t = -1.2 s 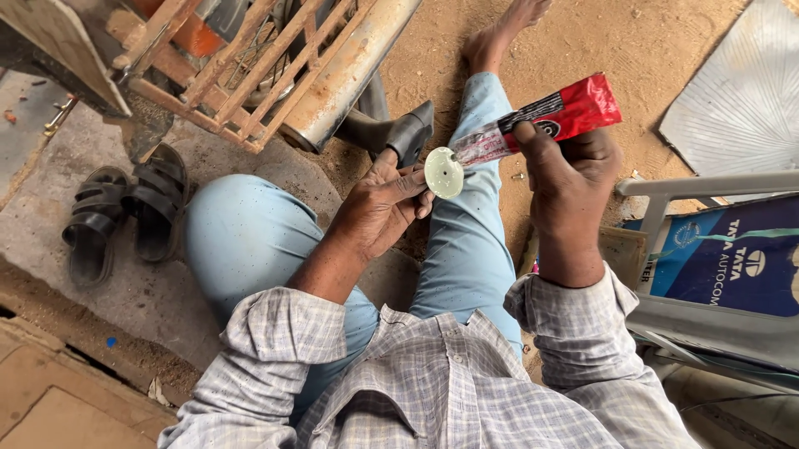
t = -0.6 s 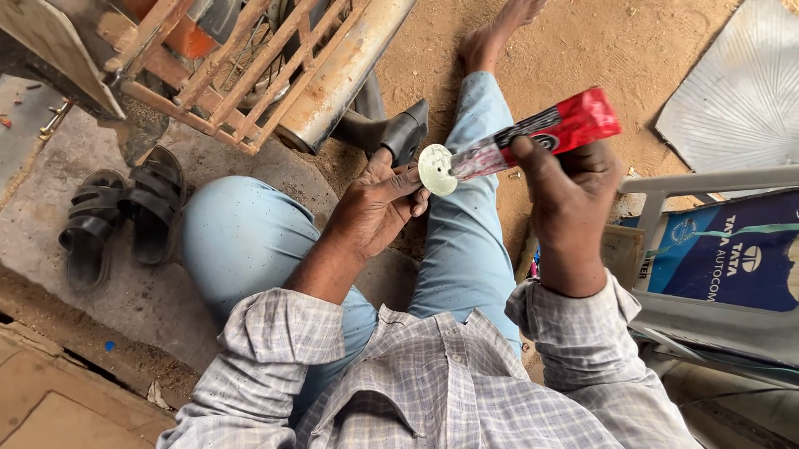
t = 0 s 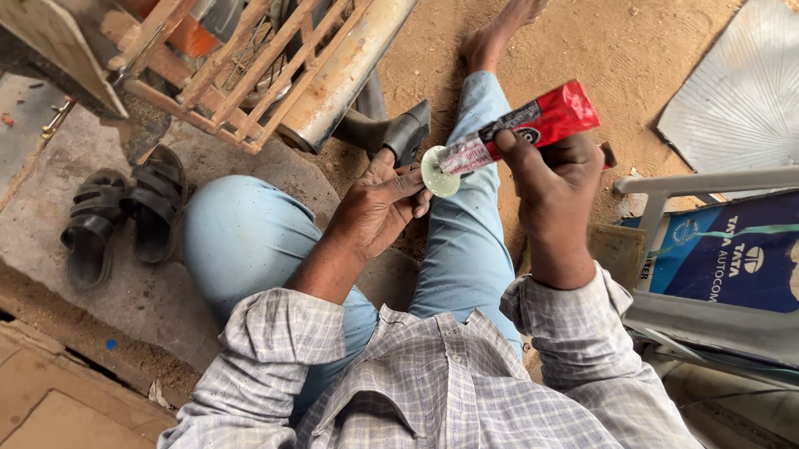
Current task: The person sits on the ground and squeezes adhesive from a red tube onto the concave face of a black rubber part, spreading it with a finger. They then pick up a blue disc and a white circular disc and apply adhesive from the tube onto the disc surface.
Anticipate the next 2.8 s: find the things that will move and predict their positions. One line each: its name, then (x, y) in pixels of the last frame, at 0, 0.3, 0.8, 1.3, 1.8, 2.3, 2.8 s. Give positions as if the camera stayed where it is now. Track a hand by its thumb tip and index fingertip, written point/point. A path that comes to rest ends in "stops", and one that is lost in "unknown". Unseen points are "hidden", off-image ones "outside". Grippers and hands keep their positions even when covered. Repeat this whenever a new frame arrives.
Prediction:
red and silver adhesive tube: (518, 128) (594, 112) (412, 239) (394, 265) (421, 244) (449, 214) (441, 214)
white circular disc on a stem: (439, 172) (435, 171) (427, 152) (426, 153) (441, 137) (457, 109) (447, 121)
left hand: (419, 171)/(421, 133) (414, 169)/(420, 140) (409, 161)/(413, 143) (414, 162)/(414, 150) (422, 159)/(428, 161) (443, 125)/(443, 124) (439, 138)/(438, 145)
right hand: (513, 135)/(521, 143) (622, 109)/(595, 124) (441, 222)/(419, 237) (416, 245)/(410, 269) (466, 232)/(456, 228) (517, 243)/(534, 219) (466, 265)/(464, 252)

